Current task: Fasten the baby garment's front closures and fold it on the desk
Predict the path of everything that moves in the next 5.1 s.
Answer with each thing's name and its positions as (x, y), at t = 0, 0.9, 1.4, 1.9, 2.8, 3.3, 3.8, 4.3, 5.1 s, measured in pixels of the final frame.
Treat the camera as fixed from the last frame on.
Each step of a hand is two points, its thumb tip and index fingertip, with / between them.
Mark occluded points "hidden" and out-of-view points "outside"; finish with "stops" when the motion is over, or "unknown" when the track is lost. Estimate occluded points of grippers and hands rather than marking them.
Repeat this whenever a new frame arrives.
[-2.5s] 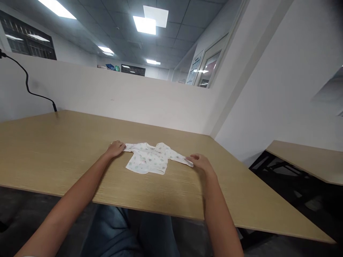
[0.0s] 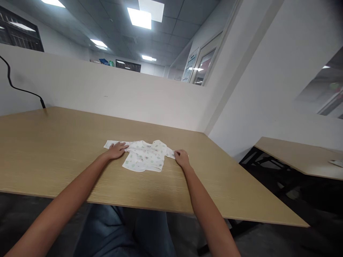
right hand: (176, 152)/(173, 153) (181, 154)/(180, 154) (182, 154)/(181, 154) (186, 151)/(185, 150) (171, 154)/(171, 151) (174, 152)/(174, 150) (170, 154)/(173, 151) (173, 154)/(175, 152) (172, 155)/(175, 153)

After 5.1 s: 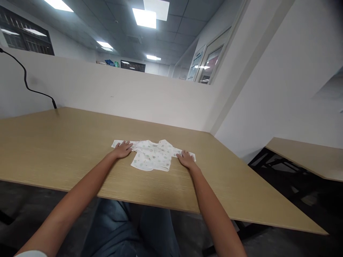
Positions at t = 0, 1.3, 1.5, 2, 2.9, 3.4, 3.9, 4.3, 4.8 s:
right hand: (177, 154)/(180, 153) (177, 155)/(180, 152) (177, 155)/(180, 152) (177, 154)/(180, 151) (178, 153)/(181, 150) (184, 152)/(183, 150) (179, 152)/(183, 148) (163, 160)/(160, 164) (163, 166)/(163, 171)

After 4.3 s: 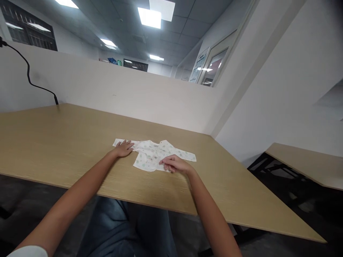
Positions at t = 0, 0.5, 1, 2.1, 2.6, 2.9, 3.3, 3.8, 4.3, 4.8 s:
right hand: (164, 161)/(160, 164) (163, 167)/(163, 172) (157, 168)/(157, 167) (156, 172)/(155, 173) (169, 157)/(172, 152) (177, 154)/(182, 152) (175, 155)/(179, 148) (180, 155)/(184, 153) (173, 154)/(174, 150) (165, 152)/(163, 148)

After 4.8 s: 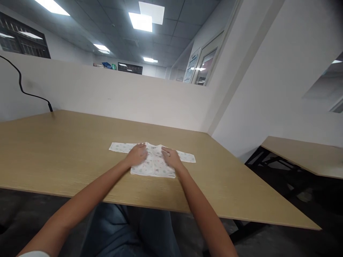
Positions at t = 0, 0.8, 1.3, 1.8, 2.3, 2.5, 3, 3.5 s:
left hand: (147, 152)/(146, 146) (151, 163)/(150, 153) unknown
right hand: (163, 152)/(161, 148) (154, 159)/(156, 152) (153, 161)/(154, 153) (157, 160)/(155, 159) (158, 159)/(158, 162) (157, 160)/(156, 162) (156, 161)/(155, 155) (161, 156)/(164, 151)

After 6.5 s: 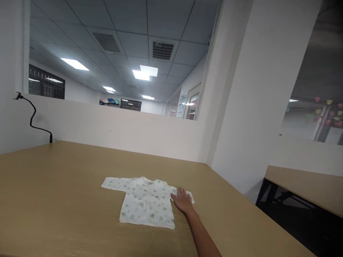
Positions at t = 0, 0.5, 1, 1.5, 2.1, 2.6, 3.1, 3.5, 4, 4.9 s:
white patterned baby shirt: (148, 202) (148, 202) (148, 202) (148, 202) (148, 202) (148, 202) (149, 203) (150, 210) stops
right hand: (173, 195)/(178, 189) (174, 195)/(178, 190) (174, 197)/(175, 189) (177, 207)/(174, 192) (180, 198)/(179, 191) (180, 201)/(179, 192) (162, 186)/(159, 185) (155, 190)/(150, 188) stops

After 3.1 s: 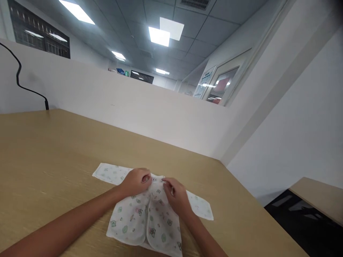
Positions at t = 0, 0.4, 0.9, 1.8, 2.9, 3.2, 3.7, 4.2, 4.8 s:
left hand: (148, 179)/(144, 183) (148, 183)/(148, 184) (150, 183)/(150, 183) stops
right hand: (167, 186)/(163, 183) (158, 187)/(152, 182) (157, 184)/(155, 185) (155, 187)/(152, 185) stops

